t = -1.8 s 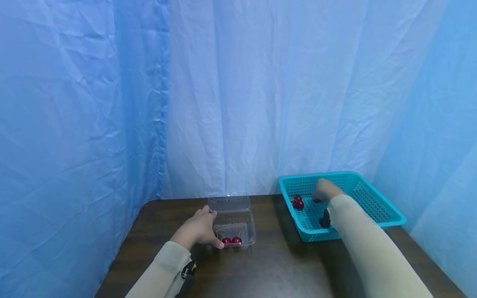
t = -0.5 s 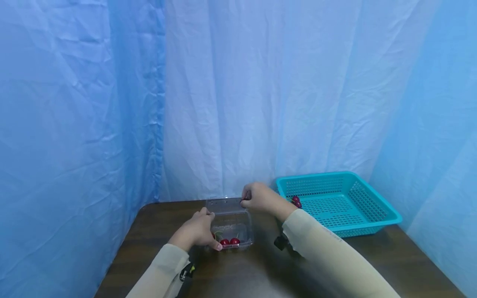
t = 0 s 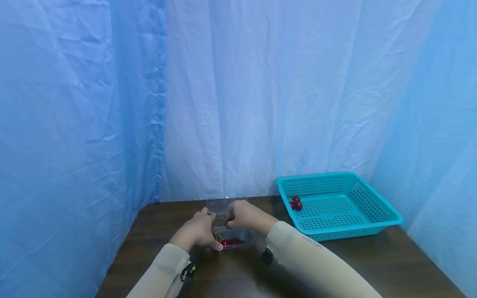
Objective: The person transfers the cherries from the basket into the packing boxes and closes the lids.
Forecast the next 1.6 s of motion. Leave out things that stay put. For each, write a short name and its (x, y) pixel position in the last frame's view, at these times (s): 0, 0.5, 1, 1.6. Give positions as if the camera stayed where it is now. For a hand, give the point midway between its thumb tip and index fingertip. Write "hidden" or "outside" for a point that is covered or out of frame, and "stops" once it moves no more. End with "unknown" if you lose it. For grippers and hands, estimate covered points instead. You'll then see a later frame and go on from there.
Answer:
red cherry: (227, 221) (222, 225) (221, 234) (221, 234)
right hand: (225, 224) (219, 231) (231, 216) (268, 182)

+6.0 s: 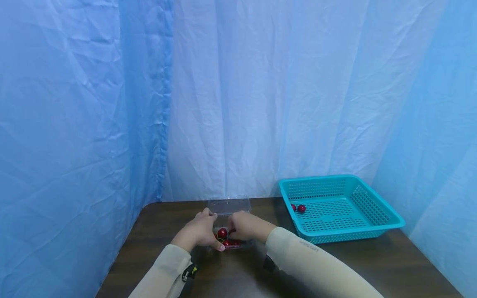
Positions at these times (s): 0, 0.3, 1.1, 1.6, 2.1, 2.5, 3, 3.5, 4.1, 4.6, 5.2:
red cherry: (301, 209) (301, 209) (301, 209) (301, 209) (301, 209) (299, 204) (296, 199) (293, 194) (273, 191) (252, 202) (237, 222)
right hand: (228, 235) (228, 231) (269, 187) (290, 187) (295, 205) (295, 214) (297, 205) (293, 195) (269, 195) (247, 207) (234, 227)

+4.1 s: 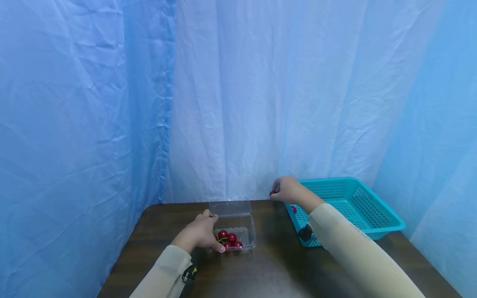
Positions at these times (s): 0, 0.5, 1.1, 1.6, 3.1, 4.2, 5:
red cherry: (273, 193) (252, 203) (237, 223) (234, 230) stops
right hand: (269, 196) (248, 208) (234, 228) (232, 233) (286, 189) (287, 209) (287, 194)

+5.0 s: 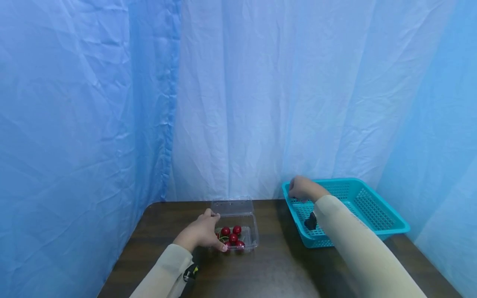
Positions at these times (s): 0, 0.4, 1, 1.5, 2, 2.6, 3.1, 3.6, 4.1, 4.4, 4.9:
red cherry: hidden (280, 183) (257, 203) (249, 213) (243, 225) (245, 228) stops
right hand: (290, 194) (274, 187) (252, 207) (242, 218) (237, 230) (242, 215) (247, 212) stops

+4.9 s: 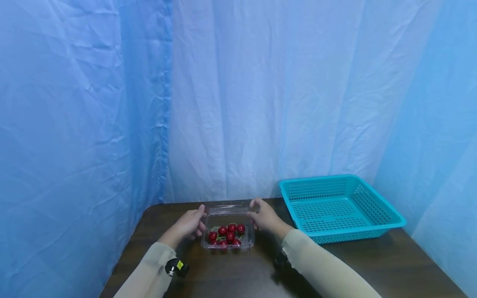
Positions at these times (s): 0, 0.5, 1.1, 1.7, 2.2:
left hand: (204, 210) (201, 207) (203, 215) (207, 223) (206, 222)

